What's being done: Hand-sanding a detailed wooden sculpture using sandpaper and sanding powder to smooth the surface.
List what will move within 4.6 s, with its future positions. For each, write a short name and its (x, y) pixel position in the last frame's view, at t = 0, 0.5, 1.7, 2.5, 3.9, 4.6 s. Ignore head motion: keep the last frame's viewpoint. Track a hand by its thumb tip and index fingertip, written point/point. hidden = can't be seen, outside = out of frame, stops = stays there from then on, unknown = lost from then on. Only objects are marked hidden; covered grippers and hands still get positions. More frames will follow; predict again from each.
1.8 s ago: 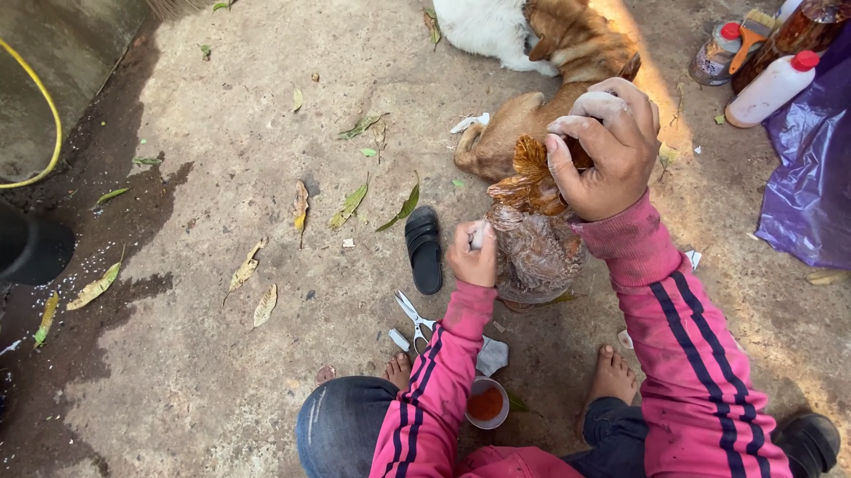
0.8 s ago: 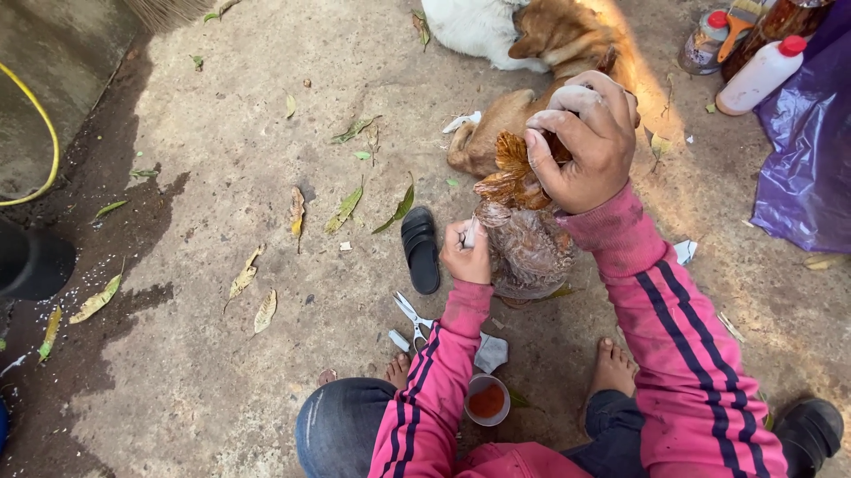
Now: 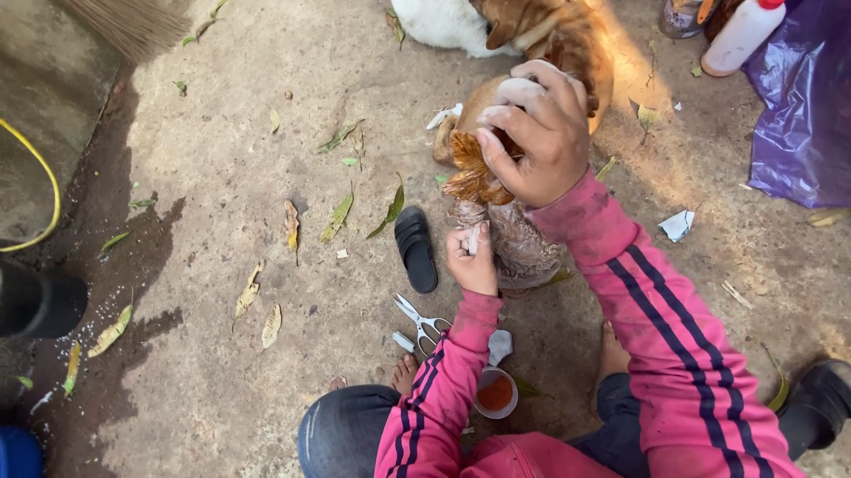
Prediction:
small folded piece of sandpaper: (472, 240) (484, 243) (494, 210) (484, 229) hidden (543, 195)
left hand: (483, 229)/(477, 238) (479, 251)/(479, 230) (473, 187)/(468, 168) (475, 186)/(469, 178) (458, 199)/(460, 188) (459, 207)/(459, 189)
right hand: (481, 126)/(487, 122) (493, 258)/(491, 240) (496, 221)/(492, 198) (486, 224)/(486, 197) (523, 193)/(534, 194) (554, 205)/(541, 194)

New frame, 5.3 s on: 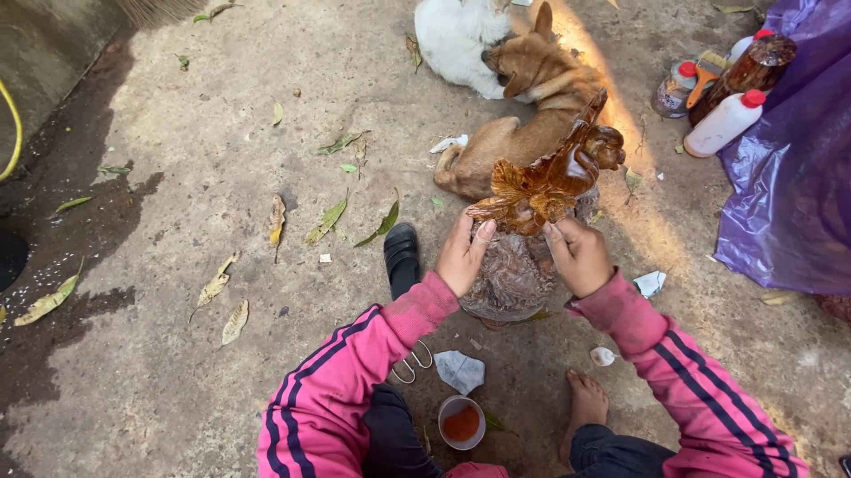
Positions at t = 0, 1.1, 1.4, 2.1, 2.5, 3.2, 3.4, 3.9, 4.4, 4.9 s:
small folded piece of sandpaper: (549, 227) hidden hidden hidden hidden hidden hidden (553, 215) (557, 219) (566, 221)
right hand: (551, 226)/(554, 242) (556, 225)/(556, 231) (570, 224)/(566, 228) (565, 237)/(553, 229) (559, 237)/(557, 230) (554, 238)/(540, 228) (563, 224)/(557, 216) (556, 224)/(554, 218) (577, 222)/(572, 222) (583, 231)/(579, 229)

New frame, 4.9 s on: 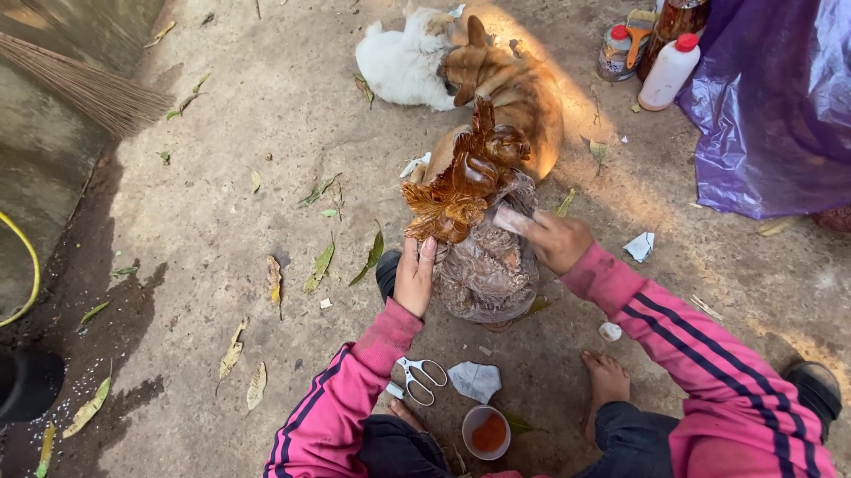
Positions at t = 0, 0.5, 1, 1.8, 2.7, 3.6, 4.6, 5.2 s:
small folded piece of sandpaper: (511, 220) (490, 222) (476, 258) (470, 245) (480, 243) (481, 245) (481, 246) (486, 251)
right hand: (528, 226)/(524, 225) (514, 229)/(496, 222) (501, 261)/(485, 258) (489, 246)/(482, 243) (484, 241)/(494, 248) (484, 243)/(491, 245) (489, 252)/(487, 251) (491, 256)/(504, 257)

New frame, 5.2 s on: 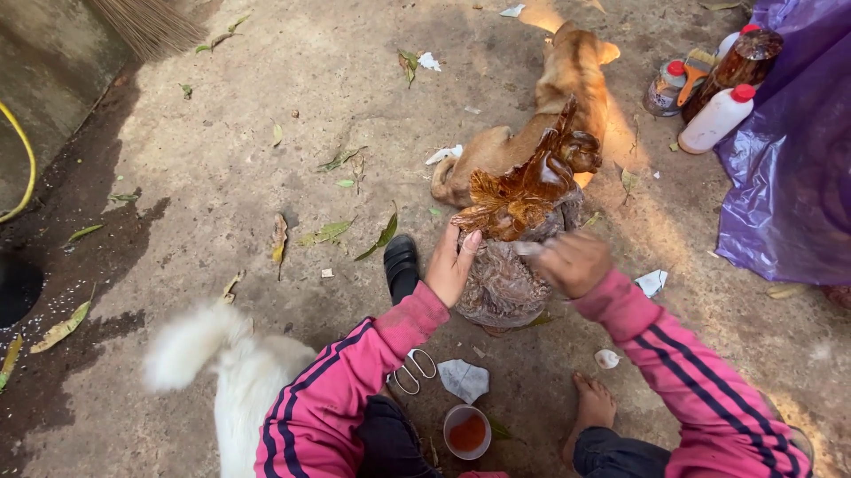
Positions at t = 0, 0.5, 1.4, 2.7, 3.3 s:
left hand: (477, 235)/(469, 209) (477, 237)/(469, 212) (482, 239)/(475, 215) (500, 239)/(492, 220) (506, 242)/(496, 228)
right hand: (533, 254)/(545, 257) (536, 247)/(551, 256) (528, 242)/(530, 249) (552, 241)/(558, 245) (560, 238)/(550, 229)

